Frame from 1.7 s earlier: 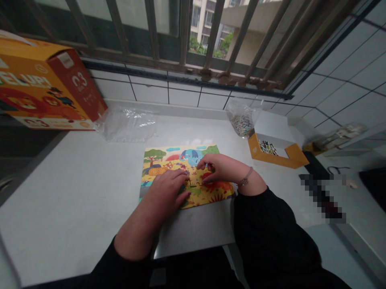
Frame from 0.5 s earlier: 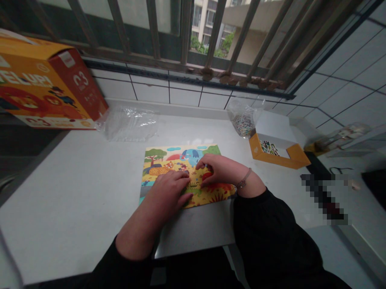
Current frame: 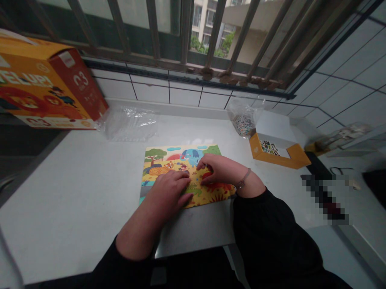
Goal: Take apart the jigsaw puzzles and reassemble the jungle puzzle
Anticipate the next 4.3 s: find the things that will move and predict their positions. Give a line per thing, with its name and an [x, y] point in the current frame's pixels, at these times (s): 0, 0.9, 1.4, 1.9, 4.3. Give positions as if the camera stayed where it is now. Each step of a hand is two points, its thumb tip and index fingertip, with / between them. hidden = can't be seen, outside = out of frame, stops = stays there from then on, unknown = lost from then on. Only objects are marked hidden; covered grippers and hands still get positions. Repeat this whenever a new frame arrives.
assembled jungle puzzle: [186, 174] [183, 177] [179, 171] [148, 146] [140, 133]
crumpled clear plastic bag: [128, 124] [128, 125] [19, 153] outside [127, 119]
left hand: [189, 192]/[191, 183] [149, 147]/[144, 141] outside outside [172, 237]/[188, 240]
right hand: [202, 182]/[198, 171] [215, 207]/[207, 180] [205, 194]/[198, 176] [167, 165]/[166, 151] [251, 118]/[253, 108]

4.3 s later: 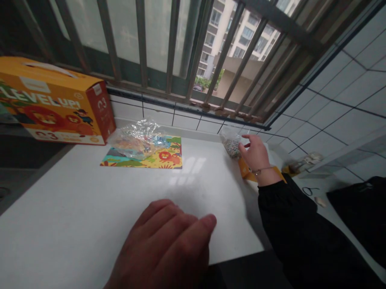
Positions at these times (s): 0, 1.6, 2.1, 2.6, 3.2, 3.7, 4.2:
clear plastic puzzle bag: [232, 141] [229, 179] [227, 179] [228, 175] [221, 180] [216, 173] hidden
stack of puzzle pieces: [233, 148] [225, 173] hidden hidden [219, 181] [221, 173] [219, 168]
left hand: [191, 238]/[208, 235] [192, 191]/[191, 183] [206, 165]/[208, 169] [210, 165]/[212, 168] [210, 171]/[209, 168] [193, 162]/[197, 162] unknown
right hand: [240, 144]/[242, 137] [228, 176]/[231, 168] unknown

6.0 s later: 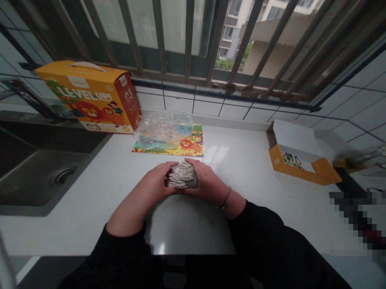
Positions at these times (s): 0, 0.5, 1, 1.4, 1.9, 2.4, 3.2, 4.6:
stack of puzzle pieces: [181, 175] [182, 170] [183, 168] [179, 172] [180, 177] [179, 175] [182, 175] [169, 171]
left hand: [179, 189]/[179, 165] [169, 176]/[174, 157] [182, 179]/[175, 160] [182, 185]/[174, 159] [183, 193]/[186, 165] [184, 186]/[184, 172] [181, 185]/[180, 174] [176, 179]/[174, 173]
right hand: [180, 193]/[183, 160] [197, 169]/[186, 156] [198, 169]/[191, 158] [190, 178]/[189, 165] [186, 184]/[185, 172] [188, 180]/[189, 176] [191, 179]/[194, 176] [219, 171]/[217, 160]

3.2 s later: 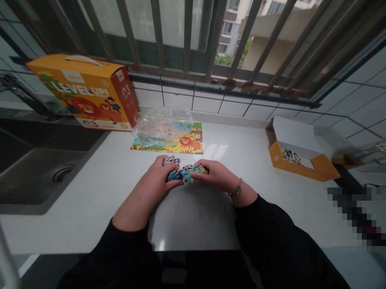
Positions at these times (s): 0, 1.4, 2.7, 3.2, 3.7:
stack of puzzle pieces: [182, 173] [169, 168] stops
yellow-green puzzle piece: hidden [218, 160] [243, 154] stops
left hand: [181, 182]/[179, 172] [176, 176]/[174, 170] stops
right hand: [191, 176]/[193, 173] [218, 168]/[216, 157] [213, 170]/[205, 157] [221, 165]/[228, 153] [215, 169]/[214, 156]

